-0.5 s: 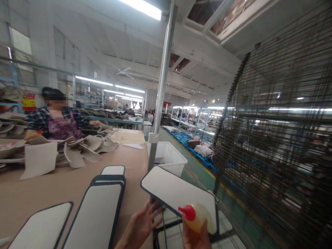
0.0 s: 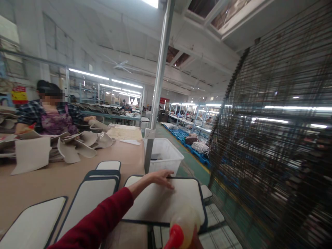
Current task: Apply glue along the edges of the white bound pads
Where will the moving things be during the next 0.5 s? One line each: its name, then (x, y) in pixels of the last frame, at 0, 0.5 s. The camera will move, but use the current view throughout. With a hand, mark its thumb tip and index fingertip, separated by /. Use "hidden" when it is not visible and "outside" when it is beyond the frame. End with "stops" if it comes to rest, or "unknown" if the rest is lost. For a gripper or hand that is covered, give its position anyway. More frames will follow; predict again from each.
white pad with dark binding: (163, 201) (140, 209)
left hand: (174, 190)/(175, 176) (157, 190)/(160, 190)

